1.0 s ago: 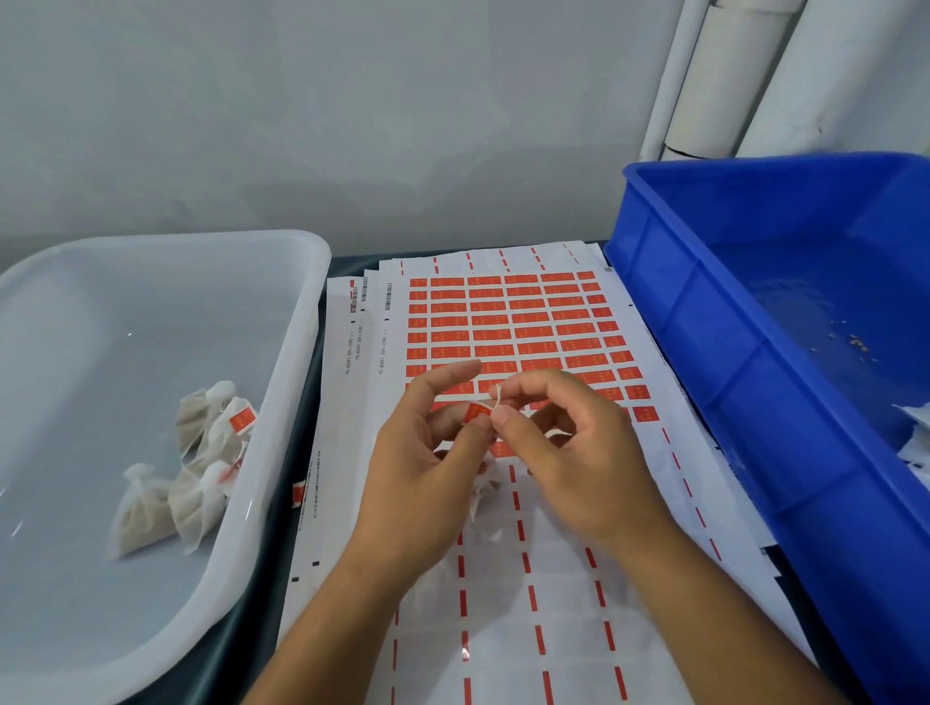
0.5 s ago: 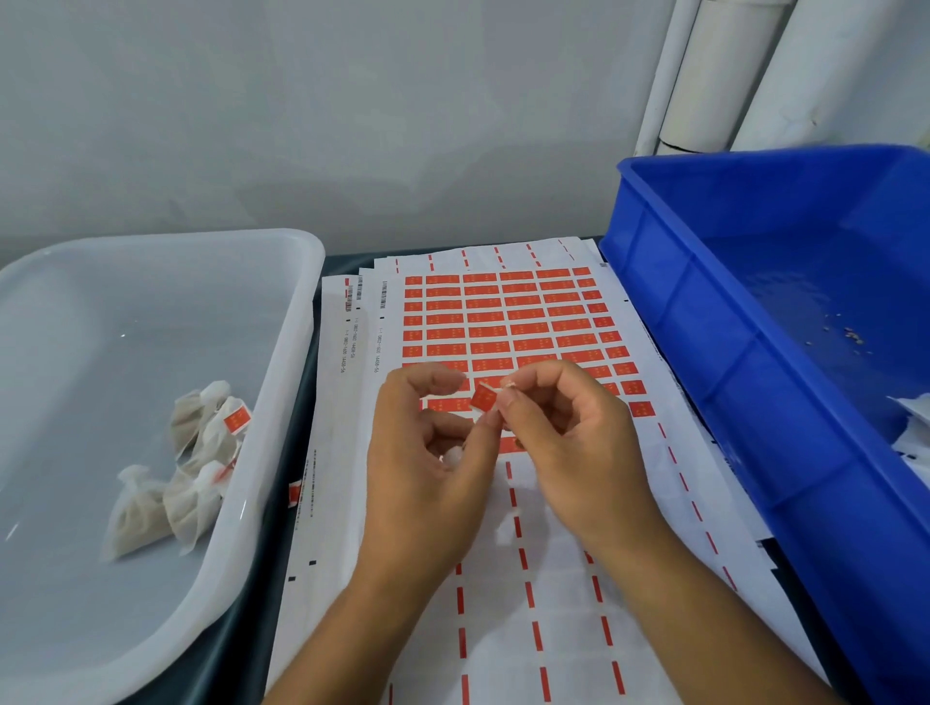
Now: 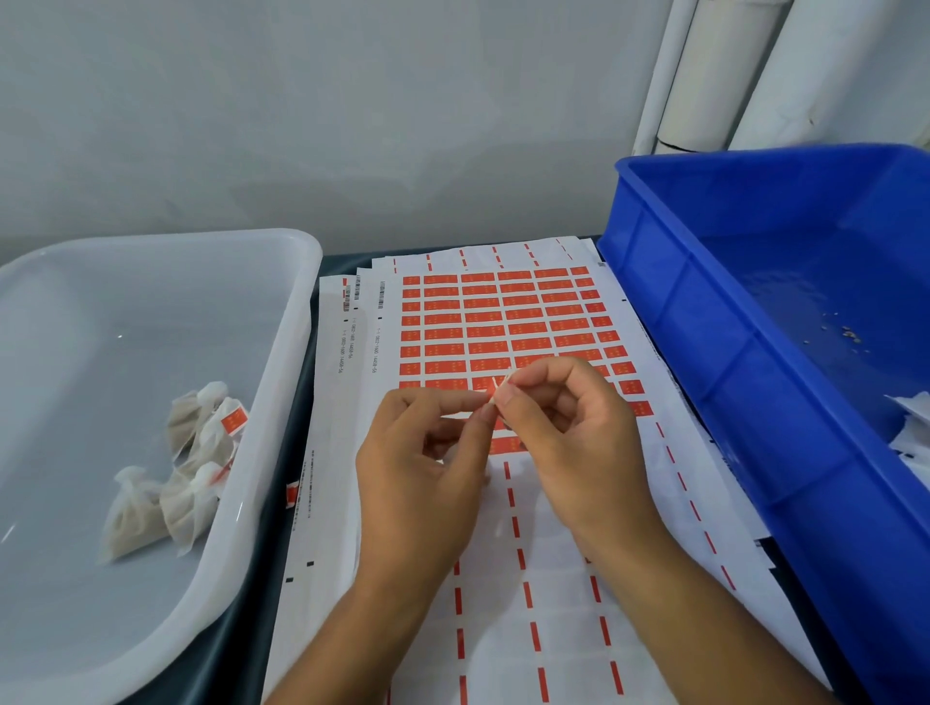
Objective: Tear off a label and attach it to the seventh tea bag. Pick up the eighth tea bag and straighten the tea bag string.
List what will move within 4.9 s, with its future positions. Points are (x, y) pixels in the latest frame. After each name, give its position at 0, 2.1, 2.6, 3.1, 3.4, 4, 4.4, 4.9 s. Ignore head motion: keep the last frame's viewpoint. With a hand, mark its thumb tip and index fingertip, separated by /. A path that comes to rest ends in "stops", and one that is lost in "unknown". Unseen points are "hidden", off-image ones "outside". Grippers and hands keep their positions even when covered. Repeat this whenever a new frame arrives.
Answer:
red label: (488, 390) (230, 503) (216, 468) stops
white tea bag: hidden hidden hidden hidden hidden hidden (848, 390) (811, 257)
right hand: (504, 387)/(514, 376) (155, 490)/(165, 476) (566, 225)/(550, 219) (828, 370)/(819, 365) (856, 418)/(860, 430) (822, 418)/(816, 437) (769, 346)/(781, 364) (822, 179)/(779, 204)

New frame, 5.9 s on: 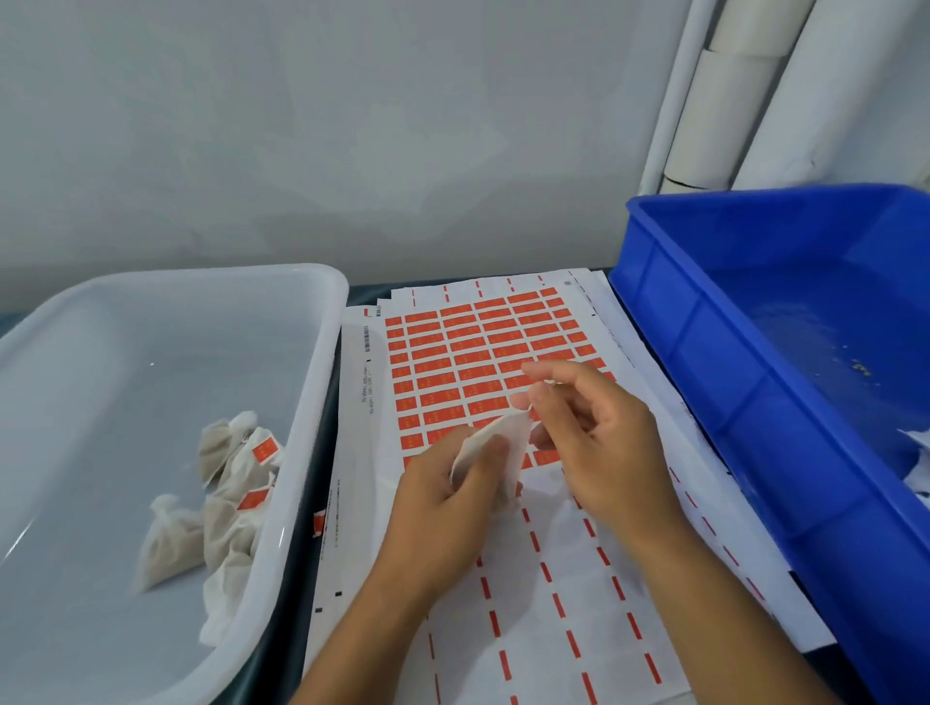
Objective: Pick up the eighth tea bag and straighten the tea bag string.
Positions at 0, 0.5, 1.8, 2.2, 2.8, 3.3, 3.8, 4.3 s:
white tea bag: (491, 452) (504, 464) hidden (467, 422) (491, 460) (490, 470) (490, 481) (480, 485)
left hand: (506, 431)/(519, 431) (536, 485)/(514, 465) (497, 430)/(552, 500) (463, 417)/(513, 435) (513, 479)/(495, 505) (526, 469)/(528, 499) (473, 444)/(500, 498) (447, 428)/(487, 452)
right hand: (537, 387)/(527, 363) (611, 357)/(606, 318) (543, 397)/(524, 377) (480, 471)/(471, 467) (517, 424)/(512, 415) (495, 451)/(473, 411) (491, 465)/(491, 437) (484, 478)/(464, 443)

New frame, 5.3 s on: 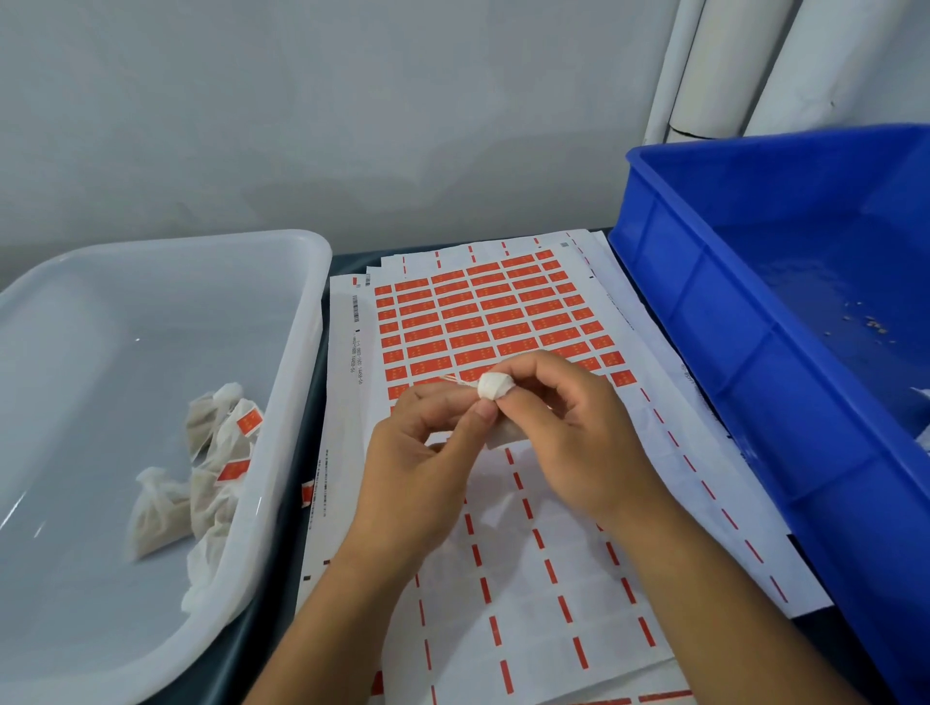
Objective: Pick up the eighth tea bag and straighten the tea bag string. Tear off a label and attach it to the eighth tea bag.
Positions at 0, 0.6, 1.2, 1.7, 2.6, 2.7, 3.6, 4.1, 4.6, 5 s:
white tea bag: (498, 406) (508, 432) (505, 433) (498, 432) (484, 429) (496, 421) (555, 373) (549, 343) (555, 359) (555, 359)
left hand: (487, 396)/(507, 393) (476, 394)/(479, 404) (482, 405)/(486, 398) (469, 389)/(487, 393) (386, 364)/(389, 380) (399, 364)/(405, 375) (447, 418)/(368, 361) (442, 426)/(428, 403) (447, 405)/(421, 387) (457, 414)/(427, 383)
right hand: (491, 383)/(482, 378) (502, 384)/(471, 383) (493, 389)/(467, 388) (488, 396)/(471, 388) (448, 437)/(474, 401) (459, 421)/(477, 396) (549, 360)/(574, 348) (536, 362)/(568, 329) (452, 435)/(463, 404) (459, 430)/(459, 415)

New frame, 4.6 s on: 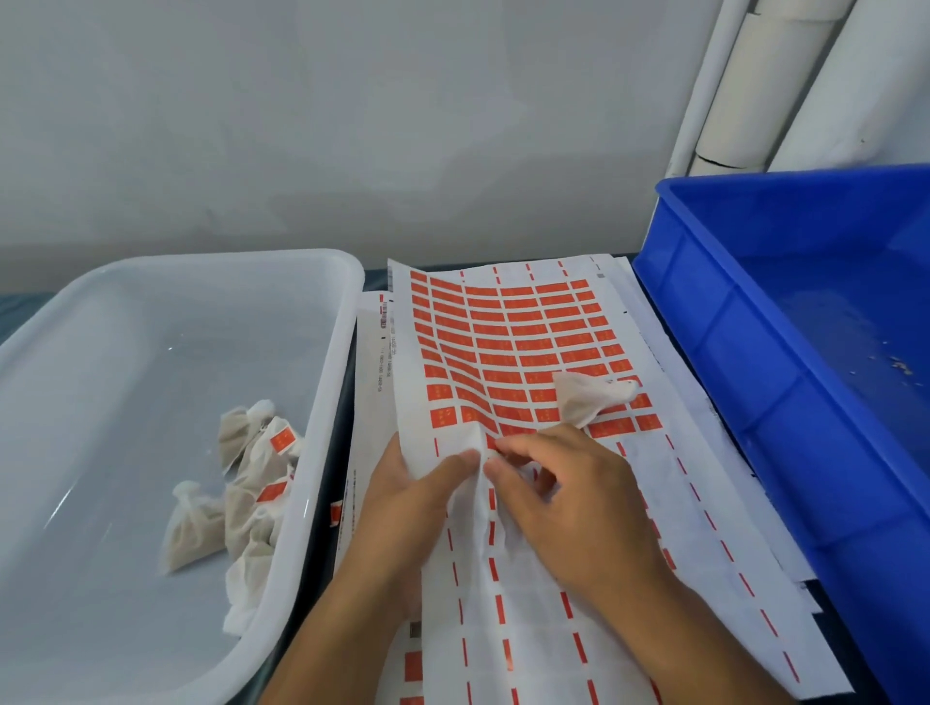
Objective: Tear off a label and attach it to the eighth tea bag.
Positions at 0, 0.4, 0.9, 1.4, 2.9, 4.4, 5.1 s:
white tea bag: (589, 397) (589, 397) (589, 397) (589, 397) (589, 397) (589, 397) (520, 491)
red label: (497, 440) (498, 450) (503, 451) (508, 453) (619, 360) (601, 385) (572, 407)
left hand: (479, 437)/(452, 416) (491, 448)/(458, 412) (489, 446)/(457, 406) (492, 456)/(464, 412) (544, 467)/(506, 391) (500, 445)/(464, 382) (486, 429)/(487, 411)
right hand: (486, 468)/(494, 434) (494, 465)/(490, 446) (490, 464)/(488, 446) (508, 453)/(504, 461) (629, 378)/(616, 373) (602, 391)/(604, 378) (580, 408)/(572, 402)

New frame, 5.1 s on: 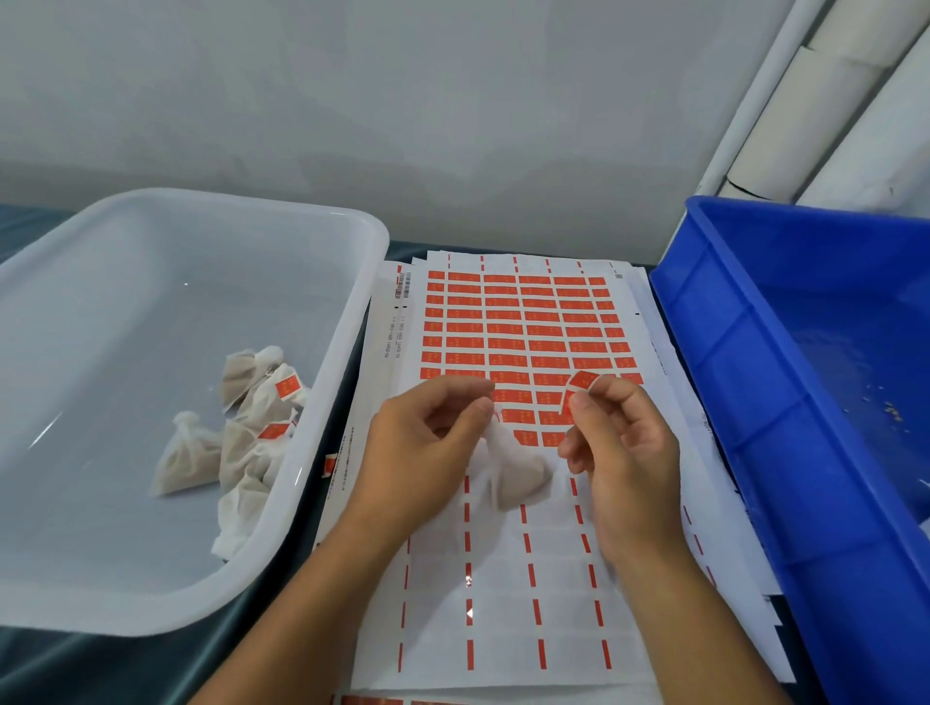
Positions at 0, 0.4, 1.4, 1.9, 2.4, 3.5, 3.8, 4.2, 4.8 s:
white tea bag: (511, 468) (514, 470) (506, 449) (517, 452) (504, 433) (505, 445) (510, 444) (512, 414) (482, 417)
red label: (577, 392) (553, 416) (528, 440) (569, 401) (540, 416) (620, 372) (616, 375) (550, 407) (553, 407)
left hand: (489, 403)/(492, 386) (483, 403)/(479, 385) (517, 428)/(496, 355) (520, 433)/(503, 367) (522, 425)/(498, 370) (512, 414)/(495, 373) (508, 414)/(509, 407) (494, 396)/(512, 407) (454, 426)/(479, 377)
right hand: (585, 394)/(578, 388) (560, 404)/(552, 402) (530, 436)/(521, 432) (572, 398)/(577, 388) (516, 435)/(524, 412) (633, 376)/(617, 380) (636, 378)/(610, 372) (568, 403)/(539, 409) (561, 398)/(545, 405)

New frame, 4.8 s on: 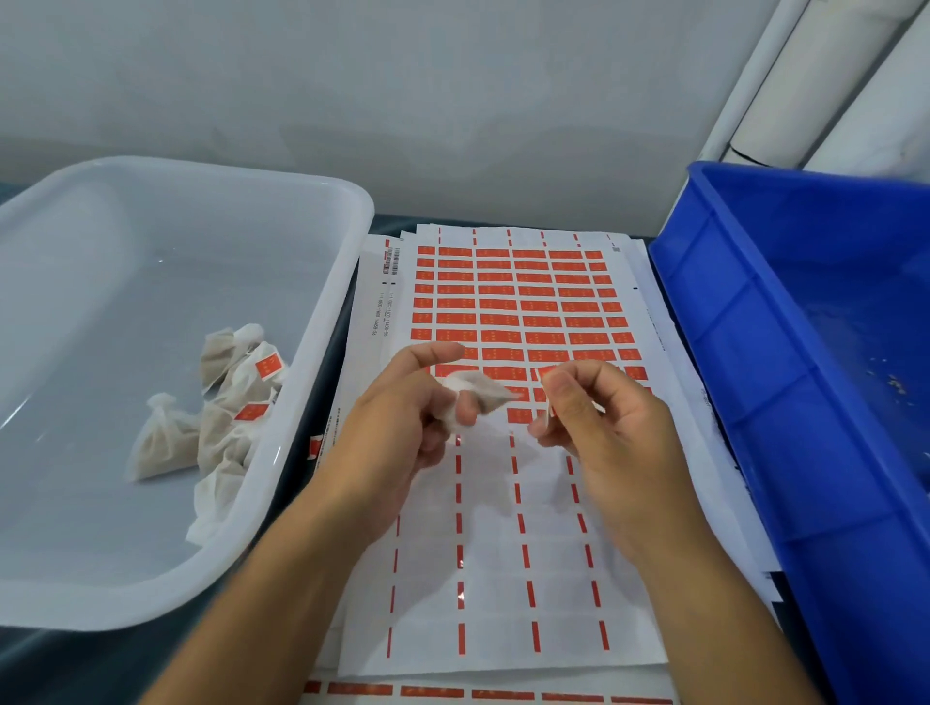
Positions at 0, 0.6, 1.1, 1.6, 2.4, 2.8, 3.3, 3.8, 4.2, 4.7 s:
white tea bag: (474, 395) (505, 455) (498, 438) (492, 424) (499, 413) (503, 407) (502, 427) (500, 449) (516, 477) (517, 461)
red label: (548, 382) (540, 376) (471, 494) (435, 493) (387, 456) (394, 471) (438, 509) (397, 473) (387, 457) (387, 460)
left hand: (444, 405)/(470, 353) (549, 441)/(551, 463) unknown
right hand: (556, 373)/(540, 380) (536, 389)/(530, 387) (467, 484)/(484, 462) (543, 375)/(548, 408) (561, 365)/(543, 371) (551, 374)/(538, 378) (507, 412)/(503, 406) (505, 420)/(520, 411) (507, 438)/(499, 424) (495, 470)/(484, 434)

